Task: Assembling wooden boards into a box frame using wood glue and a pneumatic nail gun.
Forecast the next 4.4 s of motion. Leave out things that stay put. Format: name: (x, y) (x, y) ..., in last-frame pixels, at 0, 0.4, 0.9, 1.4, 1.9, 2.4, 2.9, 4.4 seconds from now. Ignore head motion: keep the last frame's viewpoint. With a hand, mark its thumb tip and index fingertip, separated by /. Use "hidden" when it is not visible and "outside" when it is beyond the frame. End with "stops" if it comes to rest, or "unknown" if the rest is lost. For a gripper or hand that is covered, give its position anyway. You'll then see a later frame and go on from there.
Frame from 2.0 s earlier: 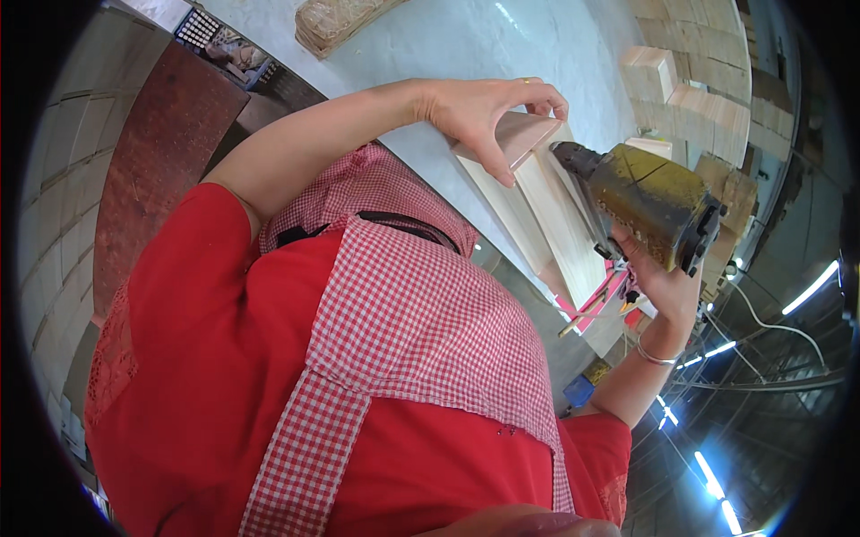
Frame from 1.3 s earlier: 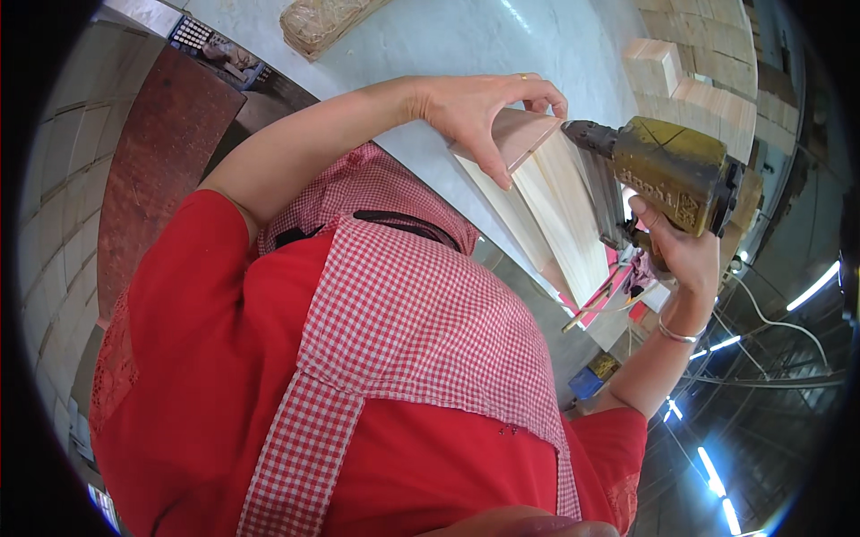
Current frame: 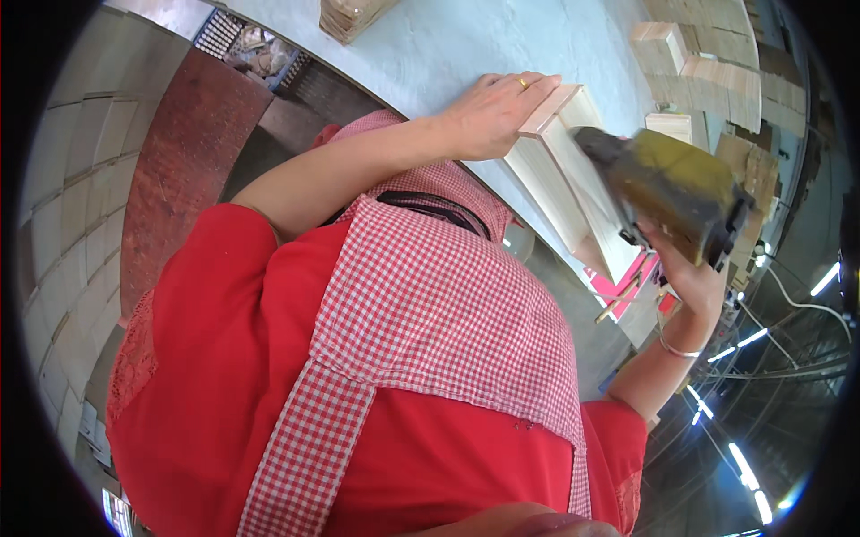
rectangular wooden box frame: (571, 185) (523, 123) (491, 113) (484, 114) (527, 112) (532, 95) (518, 84) (518, 84)
yellow pneumatic nail gun: (661, 199) (668, 255) (619, 249) (619, 260) stops
white glue bottle with red nozzle: hidden (649, 187) (649, 187) (649, 187) (649, 187) (649, 187) (647, 184) (596, 120)
crumpled pink rag: hidden (612, 156) (612, 156) (612, 153) (640, 167) stops
left hand: (526, 118)/(559, 80) (478, 47)/(450, 32) (478, 29)/(420, 20) (408, 4)/(400, 32) outside outside (644, 217)/(673, 211) (577, 321)/(618, 313)
right hand: (649, 226)/(668, 200) (649, 261)/(667, 256) (609, 262)/(626, 261) (618, 176)/(626, 162) (636, 248)/(616, 212) (658, 198)/(613, 176) (649, 190)/(642, 190) (615, 138)/(628, 124)

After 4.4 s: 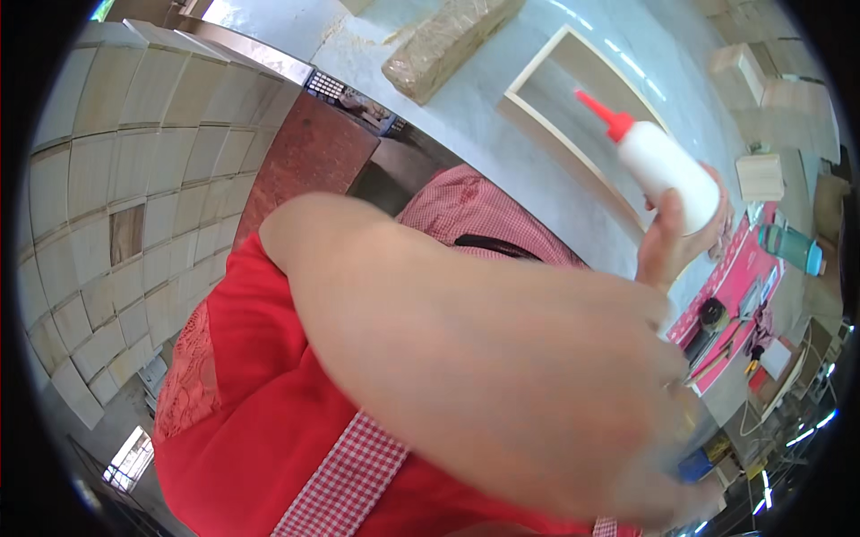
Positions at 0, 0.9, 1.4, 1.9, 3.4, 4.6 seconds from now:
white glue bottle with red nozzle: (664, 170) (621, 126) (647, 87) (687, 146) (724, 304) (601, 156)
left hand: (583, 386)/(634, 386) (517, 236)/(543, 206) (516, 234)/(539, 202) (519, 245)/(542, 216) (539, 270)/(560, 245) (508, 263)/(533, 239)
right hand: (680, 190)/(700, 173) (609, 140)/(664, 112) (637, 91)/(684, 84) (678, 146)/(717, 147) (719, 301)/(739, 309) (603, 156)/(642, 144)

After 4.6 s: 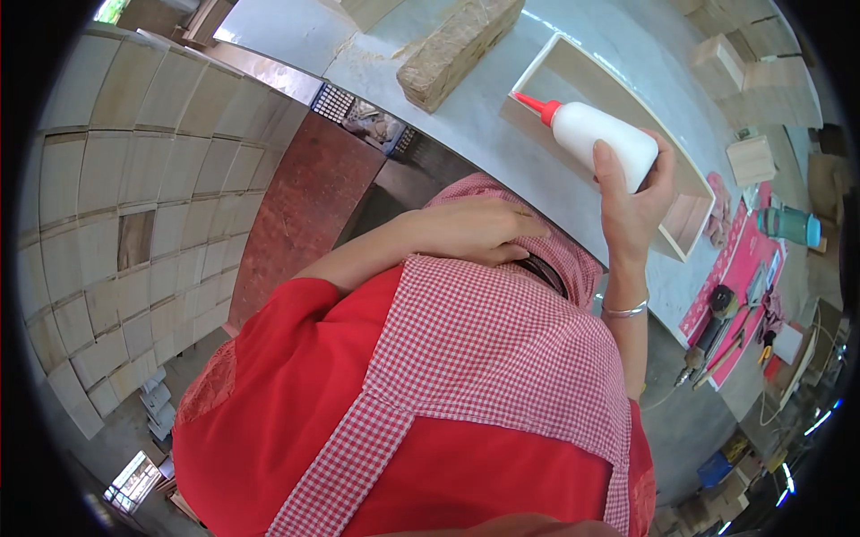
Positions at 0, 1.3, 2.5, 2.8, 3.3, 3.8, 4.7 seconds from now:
white glue bottle with red nozzle: (601, 142) (709, 316) (740, 240) stops
thin plywood panel: hidden hidden hidden (596, 399) (601, 407) (636, 445) (616, 126)
left hand: (521, 259)/(544, 235) (547, 272)/(566, 252) (549, 233)/(564, 223) (542, 234)/(567, 223) (536, 221)/(555, 214) (540, 222)/(546, 219) (506, 117)/(498, 94)
right hand: (602, 144)/(636, 131) (707, 316)/(723, 319) (737, 266)/(744, 275) (648, 414)/(643, 424) (595, 381)/(581, 410) (629, 412)/(617, 434) (673, 232)/(698, 137)

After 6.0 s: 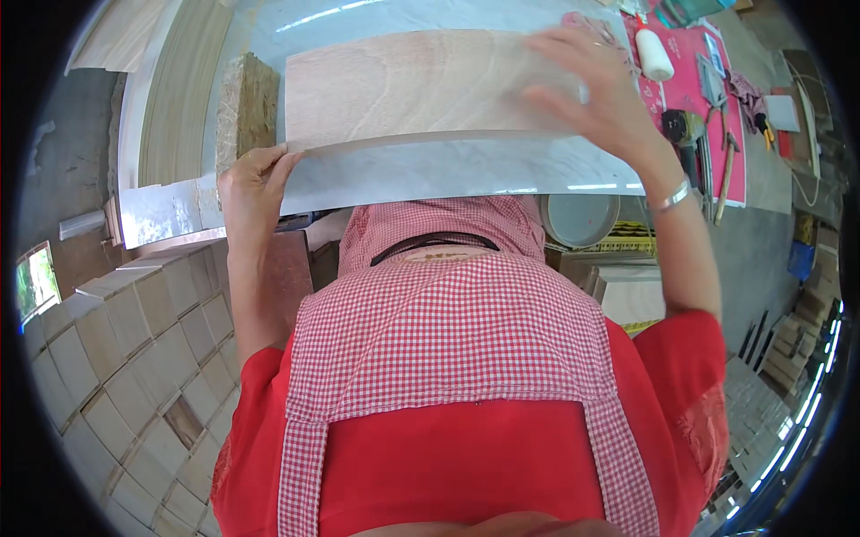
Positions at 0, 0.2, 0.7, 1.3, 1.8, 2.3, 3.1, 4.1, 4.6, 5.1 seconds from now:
rectangular wooden box frame: (430, 138) (430, 138) (430, 138) (430, 138) (430, 138) (430, 138) (446, 138) (440, 153) (388, 166) (344, 178)
yellow pneumatic nail gun: (681, 134) (681, 134) (681, 134) (683, 134) (704, 128) (669, 151) (674, 151) (606, 142) (473, 147) (432, 152)
thin plywood panel: (430, 83) (435, 83) (448, 81) (449, 83) (428, 80) (425, 79) (429, 100) (413, 108) (364, 124) (348, 124)
left hand: (294, 156)/(281, 149) (294, 155)/(282, 147) (298, 155)/(284, 151) (428, 127)/(401, 78) (542, 125)/(539, 57) (544, 124)/(542, 62) (427, 126)/(419, 40) (372, 159)/(343, 94) (342, 163)/(324, 102) (338, 169)/(324, 106)
right hand: (551, 91)/(540, 43) (599, 126)/(599, 113) (585, 135)/(590, 132) (673, 160)/(699, 148) (694, 149)/(706, 144) (654, 178)/(666, 161) (657, 175)/(670, 170) (590, 190)/(613, 149) (471, 193)/(491, 146) (433, 203)/(449, 159)

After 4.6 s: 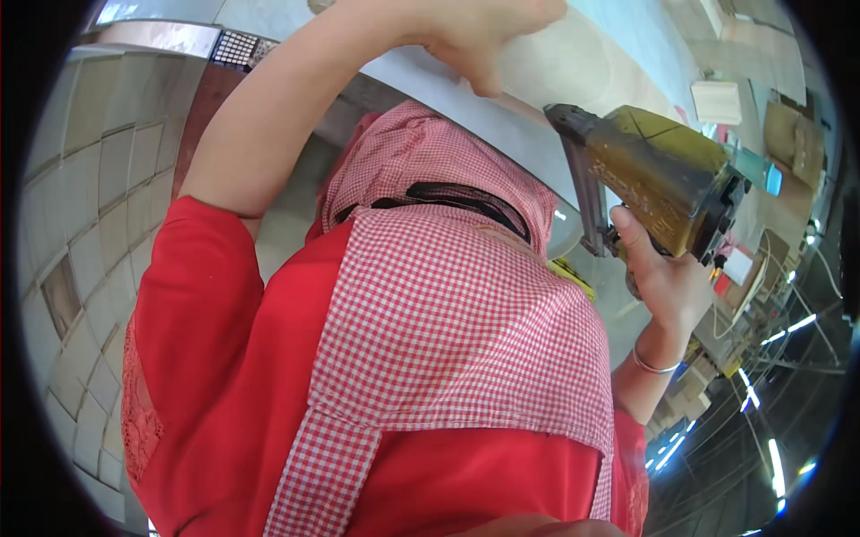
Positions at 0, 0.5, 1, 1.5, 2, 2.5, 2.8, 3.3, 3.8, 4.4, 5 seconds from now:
rectangular wooden box frame: (521, 110) (466, 82) (500, 122) (596, 70) (573, 100) (572, 106) (571, 112) (577, 102) (605, 166) (618, 175) hidden
yellow pneumatic nail gun: (648, 181) (621, 155) (680, 194) (690, 264) (688, 246) (699, 241) (699, 242) (696, 252) (706, 262) (699, 264) (689, 249)
thin plywood panel: (564, 70) (555, 56) (584, 46) (636, 62) (619, 100) (617, 109) (614, 113) (608, 94) (618, 120) (606, 109) (625, 123)
left hand: (504, 75)/(538, 11) (499, 78)/(537, 16) (505, 143)/(500, 29) outside outside outside outside outside (592, 140)/(617, 100) (608, 157)/(632, 115) (598, 116)/(639, 84)
right hand: (620, 208)/(642, 183) (594, 194)/(614, 166) (635, 212)/(659, 187) (658, 272)/(675, 258) (650, 260)/(662, 248) (670, 252)/(677, 245) (666, 252)/(669, 248) (665, 257)/(675, 246) (680, 268)/(682, 270) (668, 270)/(670, 269) (652, 261)/(670, 246)

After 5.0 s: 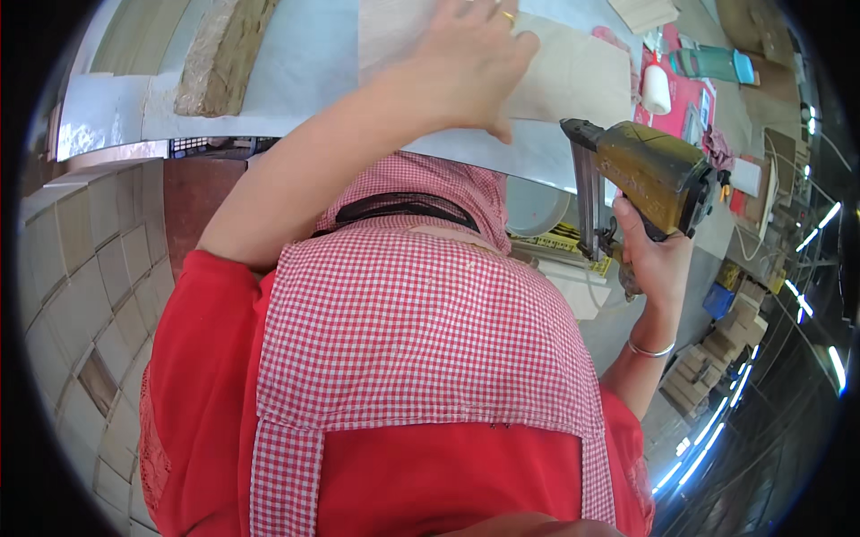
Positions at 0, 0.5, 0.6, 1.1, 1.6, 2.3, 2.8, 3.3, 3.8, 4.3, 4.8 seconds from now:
rectangular wooden box frame: hidden hidden hidden (346, 81) (362, 83) (371, 78) (379, 76) (373, 74) (397, 56) (324, 5) outside
yellow pneumatic nail gun: (645, 177) (631, 164) (632, 164) (611, 150) (506, 138) (485, 123) (444, 30) (428, 26) (701, 104) (657, 156) (666, 156)
thin plywood panel: (517, 67) (506, 63) (505, 63) (448, 55) (427, 47) (431, 41) (396, 16) (387, 17) (385, 5) (298, 24) (322, 5)
left hand: (493, 74)/(511, 20) (476, 109)/(479, 47) (474, 110)/(477, 48) (373, 135)/outside (390, 118)/(388, 5) (389, 111)/(377, 12) (392, 114)/outside (389, 115)/outside (346, 92)/(294, 11) (252, 109)/(296, 129) (324, 114)/(333, 93)
right hand: (615, 205)/(637, 181) (603, 197)/(633, 168) (600, 199)/(630, 170) (574, 192)/(603, 163) (492, 191)/(520, 164) (481, 174)/(512, 140) (465, 90)/(498, 69) (451, 90)/(482, 47) (681, 119)/(685, 128) (638, 183)/(658, 172) (581, 111)/(604, 97)

